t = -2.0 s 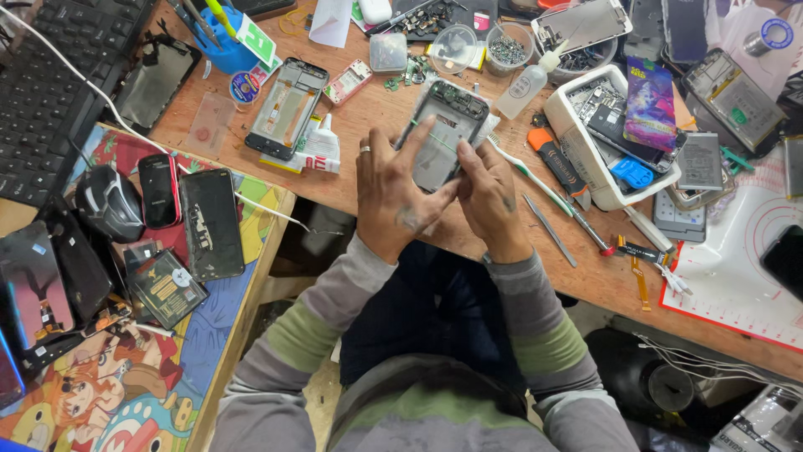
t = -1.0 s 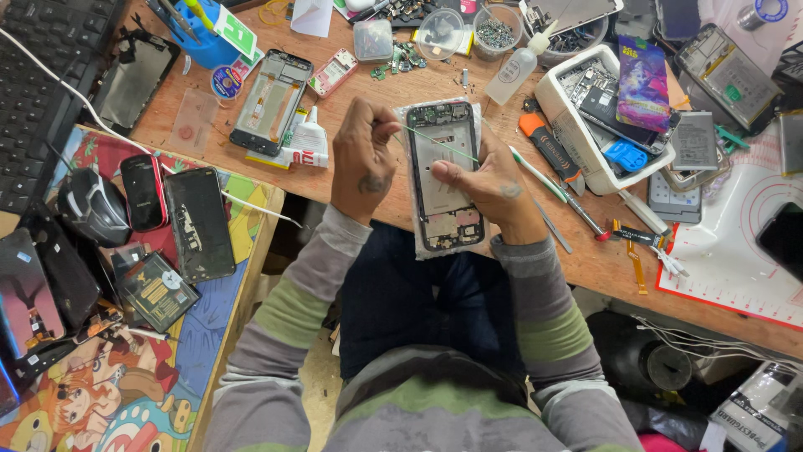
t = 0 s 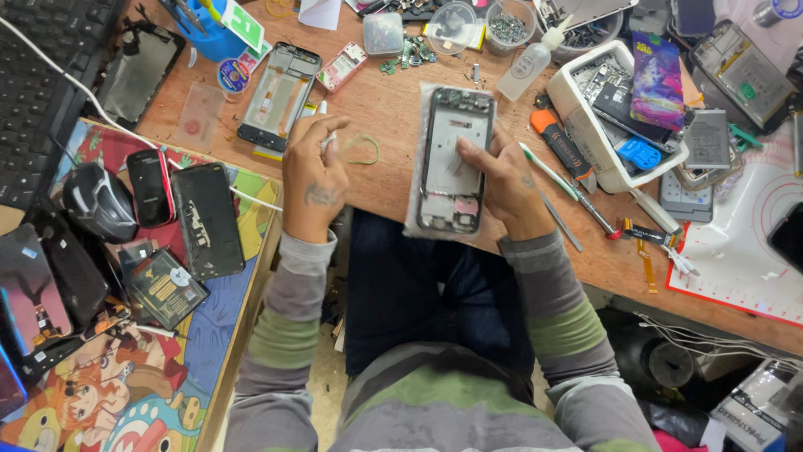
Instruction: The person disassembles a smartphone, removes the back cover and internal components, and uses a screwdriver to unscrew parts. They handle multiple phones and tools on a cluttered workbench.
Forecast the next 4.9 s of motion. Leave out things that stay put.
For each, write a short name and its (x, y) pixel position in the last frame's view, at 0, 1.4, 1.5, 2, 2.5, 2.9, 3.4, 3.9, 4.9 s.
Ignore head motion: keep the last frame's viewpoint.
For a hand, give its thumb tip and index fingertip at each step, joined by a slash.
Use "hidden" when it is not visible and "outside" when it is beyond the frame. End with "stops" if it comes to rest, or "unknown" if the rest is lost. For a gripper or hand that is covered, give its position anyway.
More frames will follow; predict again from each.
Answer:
phone midframe with silver plate: (455, 161) (375, 123) (374, 122) (369, 128) (388, 133) (417, 148) (427, 130) (482, 117) (483, 137)
bubble wrap pouch with black writing: hidden hidden hidden hidden hidden (342, 156) (419, 171) (368, 123) (288, 69)
plain bubble wrap pouch: (442, 163) (374, 84) (372, 82) (372, 92) (386, 95) (357, 120) stops
left hand: (334, 134)/(344, 116) (359, 166)/(311, 99) (359, 165)/(312, 100) (362, 171)/(308, 105) (377, 181)/(341, 102) (391, 194)/(361, 103) (385, 170)/(372, 117) (347, 137)/(325, 82) (283, 94)/(247, 80)
right hand: (463, 146)/(457, 124) (447, 105)/(414, 96) (445, 103)/(412, 92) (440, 117)/(431, 112) (436, 183)/(440, 85) (451, 191)/(450, 118) (475, 159)/(463, 140) (530, 145)/(491, 159) (543, 157)/(487, 145)

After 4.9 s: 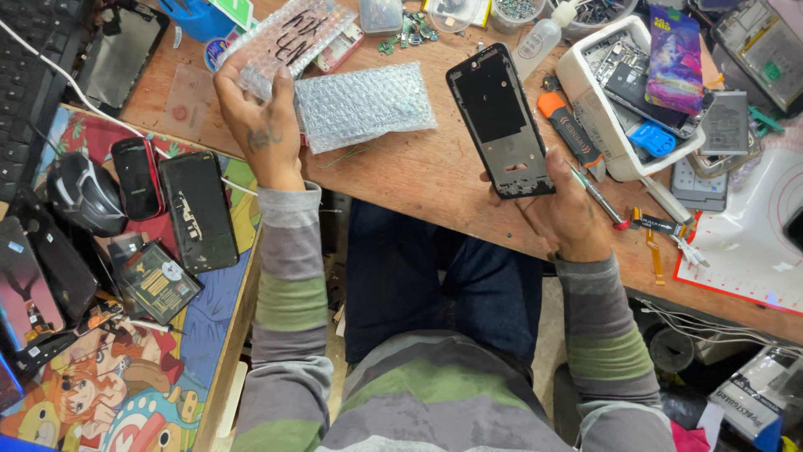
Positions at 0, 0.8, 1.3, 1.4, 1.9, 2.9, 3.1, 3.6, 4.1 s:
phone midframe with silver plate: (499, 122) (497, 148) (495, 145) (495, 142) (478, 159) (459, 147) (461, 139) (462, 139) (470, 133)
left hand: (284, 67)/(245, 51) (473, 163)/(448, 105) (483, 176)/(446, 102) (477, 171)/(444, 102) (444, 160)/(432, 124) (466, 166)/(435, 117) (465, 165)/(429, 111) (460, 162)/(432, 109) (475, 170)/(441, 109)
right hand: (564, 147)/(503, 130) (553, 154)/(499, 148) (555, 155)/(493, 149) (557, 156)/(491, 152) (476, 216)/(549, 142) (503, 197)/(529, 160) (503, 199)/(528, 160) (497, 201)/(519, 167) (500, 199)/(507, 181)

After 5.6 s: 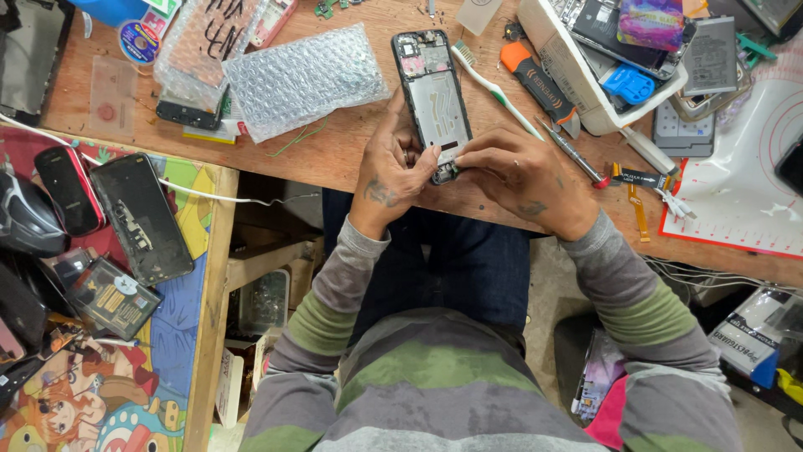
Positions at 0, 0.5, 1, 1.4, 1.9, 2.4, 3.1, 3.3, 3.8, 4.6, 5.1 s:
phone midframe with silver plate: (433, 107) (431, 104) (410, 91) (343, 79) (366, 118) (389, 121) (403, 133) (404, 124) (366, 115) (20, 317) (89, 437)
small green circuit board: (448, 168) (490, 148) (482, 169) (475, 147) (464, 119) stops
left hand: (436, 149)/(401, 81) (430, 145)/(395, 83) (418, 138)/(375, 82) (352, 132)/(318, 92) (368, 169)/(347, 129) (385, 174)/(366, 129) (436, 199)/(396, 139) (421, 187)/(397, 141) (346, 186)/(341, 154) (144, 392)/(171, 375) (274, 293)/(275, 290)
right hand: (470, 180)/(458, 159) (494, 155)/(494, 140) (496, 176)/(483, 165) (503, 164)/(507, 148) (468, 130)/(469, 122) (441, 162)/(447, 133) (428, 231)/(418, 157) (418, 223)/(437, 139) (412, 182)/(402, 163) (55, 378)/(22, 348) outside

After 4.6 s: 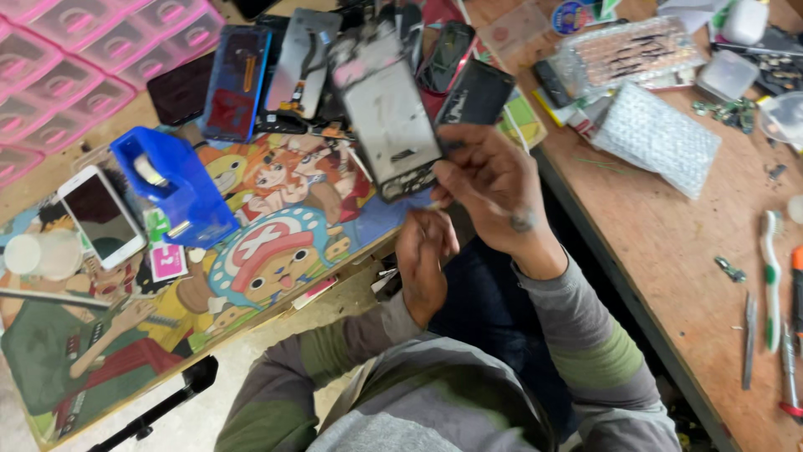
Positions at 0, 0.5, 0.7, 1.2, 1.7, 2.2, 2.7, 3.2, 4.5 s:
phone midframe with silver plate: (385, 110) (310, 208) (319, 213) stops
plain bubble wrap pouch: (655, 137) (655, 137) (655, 137) (676, 147) (743, 165) outside (773, 243) (730, 234) (685, 68)
black smartphone with cracked screen: hidden hidden hidden hidden (770, 166) outside outside (767, 262) outside
left hand: (434, 224)/(444, 230) (497, 248)/(499, 246) (558, 222)/(557, 205) (636, 147)/(617, 139) (764, 215)/(775, 204) (750, 257)/(788, 151) (742, 268)/(774, 147) (698, 169)/(702, 195) (647, 92)/(616, 49)
right hand: (442, 168)/(444, 135) (353, 245)/(355, 206) (428, 242)/(437, 200) (695, 241)/(736, 213) (736, 199)/(797, 151) outside outside outside outside

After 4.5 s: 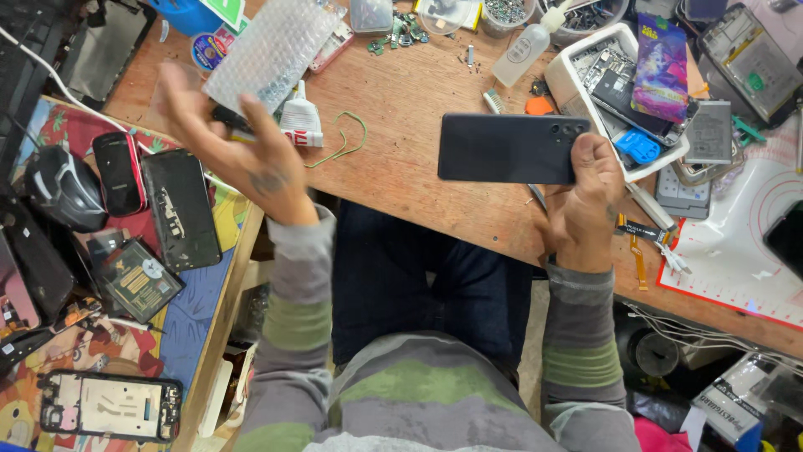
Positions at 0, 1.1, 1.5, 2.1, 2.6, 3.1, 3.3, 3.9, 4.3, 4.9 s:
black smartphone with cracked screen: (514, 148) (479, 143) (481, 143) (489, 154) (492, 154) (464, 155) (444, 155) (387, 152) (369, 153) (405, 163)
blue-gray phone back cover: (514, 148) hidden hidden hidden hidden (497, 159) (499, 155) (483, 134) (384, 81) (380, 99)
metal tweezers: (537, 196) (537, 196) (537, 196) (537, 196) (537, 196) (537, 196) (537, 196) (537, 196) (537, 196) (527, 176)
left hand: (247, 105)/(183, 90) (494, 199)/(441, 126) (497, 195)/(455, 135) (499, 205)/(477, 145) (499, 211)/(478, 144) (461, 194)/(468, 151) (431, 185)/(454, 156) (357, 163)/(412, 152) (327, 159)/(394, 147) (400, 169)/(413, 160)
right hand: (589, 137)/(573, 137) (508, 162)/(493, 135) (504, 170)/(497, 137) (510, 173)/(509, 137) (508, 177)/(525, 123) (522, 166)/(536, 120) (528, 163)/(533, 135) (508, 137)/(505, 119) (420, 108)/(414, 75) (508, 165)/(508, 145)

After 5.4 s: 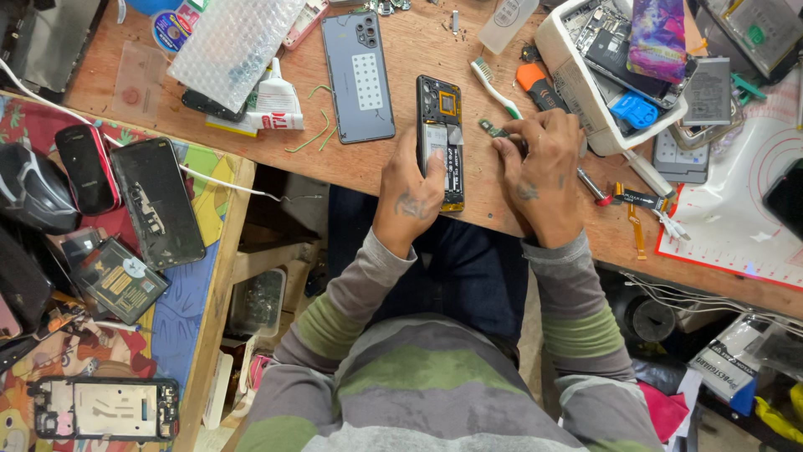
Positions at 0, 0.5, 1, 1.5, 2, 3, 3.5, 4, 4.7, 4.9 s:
red-capped screwdriver: (590, 185) (587, 171) (611, 164) (549, 200) (485, 192) (470, 194) (474, 195) (478, 196) (483, 191) (501, 184)
metal tweezers: (517, 141) (526, 171) (526, 171) (526, 171) (526, 171) (526, 171) (526, 171) (526, 171) hidden hidden
left hand: (438, 150)/(431, 130) (434, 169)/(412, 124) (432, 222)/(414, 160) (437, 219)/(426, 183) (441, 220)/(423, 190) (442, 219)/(425, 185) (445, 223)/(428, 184) (466, 226)/(456, 182) (469, 215)/(455, 178) (468, 216)/(457, 185)
right hand: (496, 141)/(507, 131) (603, 164)/(611, 154) (616, 182)/(631, 175) (551, 203)/(574, 188) (485, 189)/(507, 166) (474, 179)/(481, 152) (483, 203)/(490, 173) (488, 195)/(498, 171) (471, 211)/(504, 175) (493, 188)/(532, 160)

